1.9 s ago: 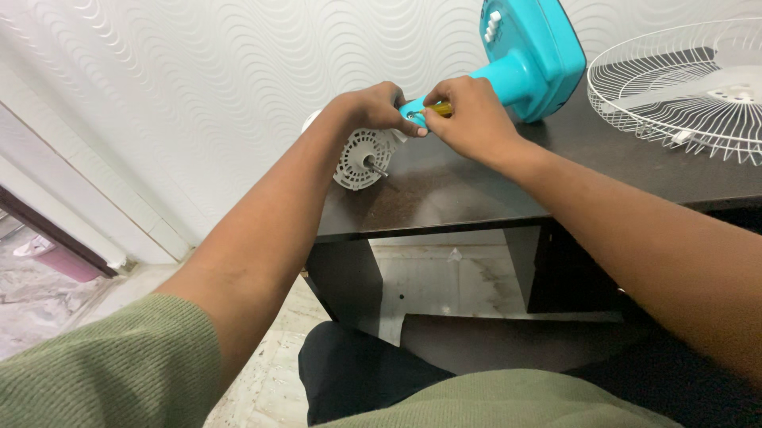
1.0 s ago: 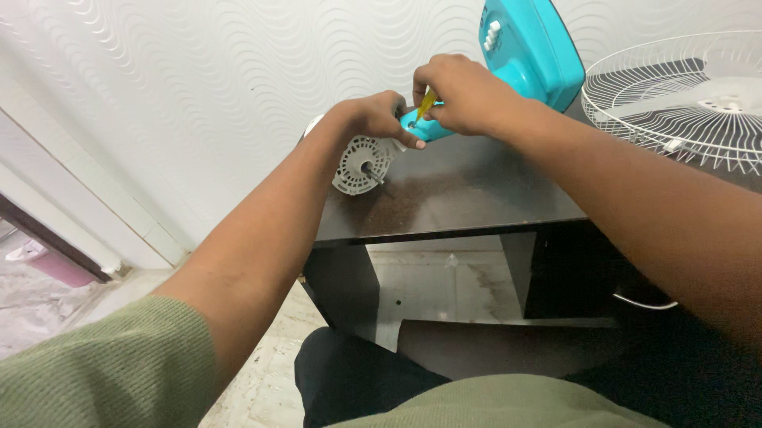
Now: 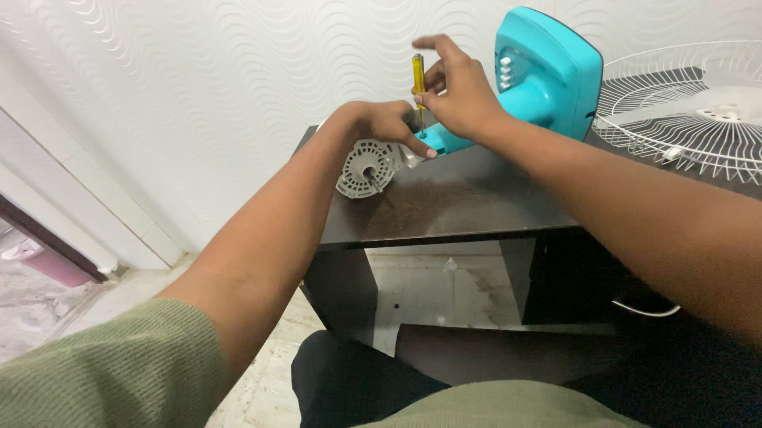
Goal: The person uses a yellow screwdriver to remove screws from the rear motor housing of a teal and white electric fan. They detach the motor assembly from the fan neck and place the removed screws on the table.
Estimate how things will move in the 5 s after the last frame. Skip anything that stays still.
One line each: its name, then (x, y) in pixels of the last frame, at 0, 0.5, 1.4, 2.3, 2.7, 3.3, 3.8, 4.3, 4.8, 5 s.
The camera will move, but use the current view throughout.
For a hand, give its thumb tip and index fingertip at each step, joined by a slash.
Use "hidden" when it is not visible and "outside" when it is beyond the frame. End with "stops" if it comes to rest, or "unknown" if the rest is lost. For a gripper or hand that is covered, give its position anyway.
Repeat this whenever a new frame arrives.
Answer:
left hand: (425, 161)/(413, 142) (428, 116)/(426, 112) (423, 101)/(424, 96) (410, 75)/(418, 59) (387, 39)/(406, 45) (418, 80)/(408, 72) (428, 82)/(414, 79) (427, 89)/(414, 86) (430, 93)/(417, 91) (431, 95)/(417, 91)
right hand: (417, 97)/(416, 51) (413, 65)/(412, 53) (409, 65)/(403, 51) (416, 62)/(413, 52) (426, 37)/(412, 47) (398, 39)/(408, 52) (408, 68)/(417, 54) stops

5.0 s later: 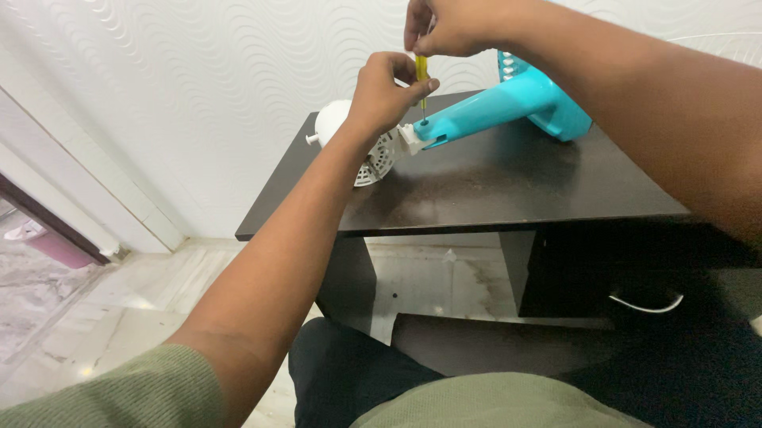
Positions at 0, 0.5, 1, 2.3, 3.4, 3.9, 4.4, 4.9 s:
yellow screwdriver: (421, 74) (410, 67) (402, 84) (421, 74) (420, 78) stops
left hand: (435, 84)/(421, 80) (420, 63)/(407, 65) (413, 95)/(401, 87) (424, 76)/(424, 77) (425, 85)/(428, 73) (428, 92)/(426, 92) (424, 91)/(428, 83) (432, 95)/(427, 90)
right hand: (416, 51)/(417, 41) (439, 44)/(424, 31) (443, 154)/(424, 152) (451, 116)/(445, 125) (411, 59)/(417, 45) (406, 56)/(413, 43) (404, 57)/(412, 49) (412, 59)/(412, 47)

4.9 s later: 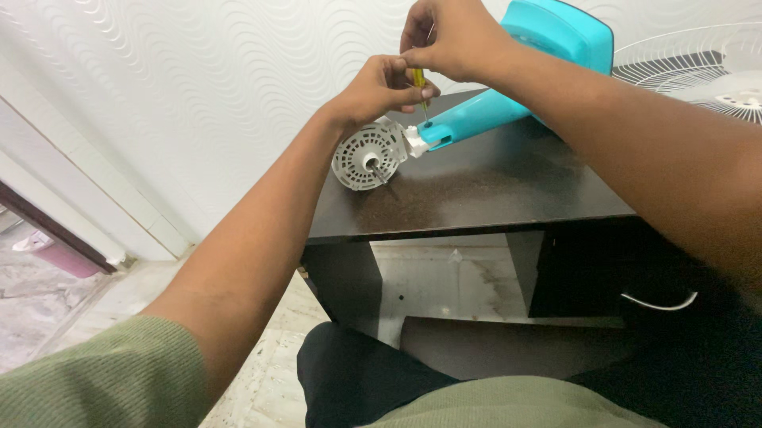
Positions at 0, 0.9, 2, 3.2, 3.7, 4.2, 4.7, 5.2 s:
right hand: (412, 59)/(412, 46) (415, 62)/(408, 42) (412, 70)/(404, 52) (415, 51)/(437, 42) (441, 194)/(444, 170) (448, 186)/(456, 180) (653, 78)/(652, 75) (681, 127)/(681, 121)

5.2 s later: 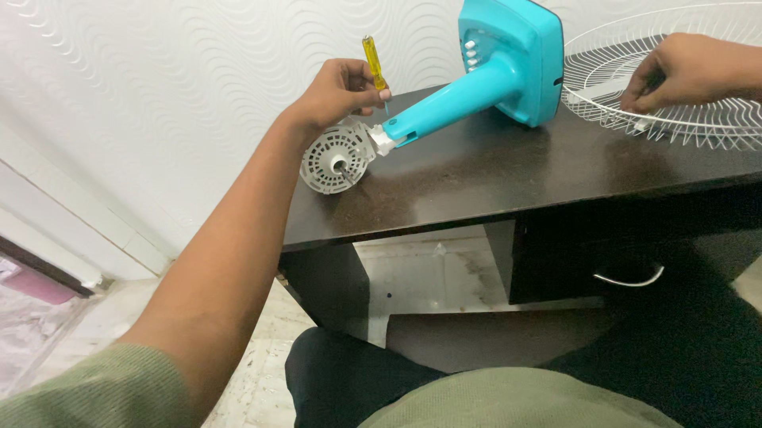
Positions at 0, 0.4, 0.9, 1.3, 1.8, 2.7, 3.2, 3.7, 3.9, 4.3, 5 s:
yellow screwdriver: (377, 76) (376, 78) (364, 58) (381, 65) (390, 79) (394, 89) (393, 91) (391, 80) (387, 77) (414, 60) (473, 139)
long metal screw: hidden hidden hidden hidden hidden hidden hidden (393, 118) (393, 116) (422, 104) (660, 75)
left hand: (388, 96)/(382, 91) (388, 97)/(382, 92) (368, 73)/(374, 76) (377, 86)/(381, 90) (397, 100)/(391, 103) (387, 127)/(388, 117) (389, 118)/(383, 111) (388, 107)/(382, 105) (387, 104)/(378, 103) (414, 90)/(404, 90) (478, 143)/(451, 158)
right hand: (638, 109)/(637, 103) (635, 109)/(631, 104) (458, 140)/(447, 151) (420, 142)/(409, 146) (415, 138)/(403, 142) (414, 132)/(413, 141) (410, 134)/(413, 141) (411, 141)/(405, 150) (415, 145)/(416, 151) (419, 115)/(419, 105) (671, 76)/(673, 70)

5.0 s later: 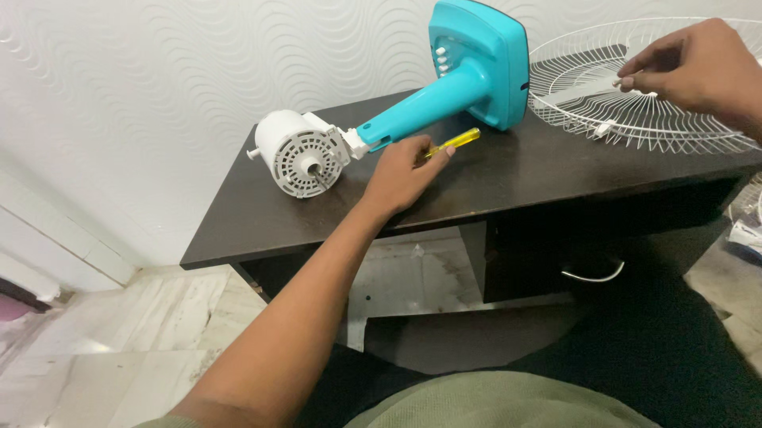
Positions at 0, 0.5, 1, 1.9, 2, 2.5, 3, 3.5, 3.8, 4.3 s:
yellow screwdriver: (448, 145) (456, 159) (457, 161) (453, 156) (452, 154) (452, 141) (554, 91) (526, 41) (536, 54) (524, 127)
white fan motor: (298, 153) (298, 153) (298, 153) (298, 153) (298, 153) (298, 153) (309, 172) (306, 170) (302, 173) (298, 175)
long metal screw: (619, 82) (597, 101) hidden hidden hidden hidden hidden hidden hidden hidden
left hand: (453, 148)/(427, 164) (462, 166)/(441, 168) (463, 168)/(441, 172) (455, 164)/(437, 160) (450, 164)/(436, 156) (411, 147)/(405, 120) (348, 148)/(332, 131) (335, 154)/(325, 129) (329, 152)/(319, 132) (321, 151)/(307, 132)
right hand: (629, 83)/(630, 77) (609, 100)/(620, 92) (609, 103)/(612, 90) (525, 108)/(527, 101) (489, 149)/(485, 128) (464, 152)/(466, 138) (530, 83)/(534, 106) (501, 54)/(526, 34) (508, 71)/(528, 42) (504, 140)/(526, 105)

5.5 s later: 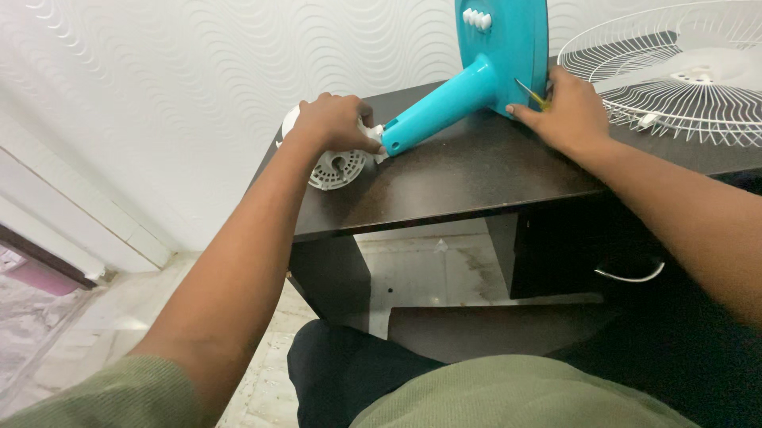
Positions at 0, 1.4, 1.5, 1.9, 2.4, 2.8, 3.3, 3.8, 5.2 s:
yellow screwdriver: (538, 100) (531, 41) (526, 41) (415, 115) (398, 101) (438, 82) outside (717, 58) (503, 84)
white fan motor: (332, 160) (318, 166) (317, 165) (310, 167) (311, 162) (314, 162) (321, 159) stops
white plastic neck bracket: (376, 140) (367, 130) (368, 131) (365, 137) (366, 119) (397, 99) (673, 2) (665, 93) (660, 91)
left hand: (378, 160)/(365, 128) (358, 150)/(343, 123) (354, 153)/(345, 125) (349, 161)/(346, 132) (347, 150)/(345, 117) (350, 150)/(342, 126) (356, 149)/(352, 122) (360, 152)/(357, 123) (359, 160)/(364, 129)
right hand: (512, 114)/(542, 89) (505, 52)/(540, 15) (501, 52)/(537, 15) (397, 120)/(401, 102) (381, 116)/(387, 105) (411, 91)/(414, 86) (696, 18)/(707, 5) (684, 87)/(695, 79) (485, 96)/(501, 12)

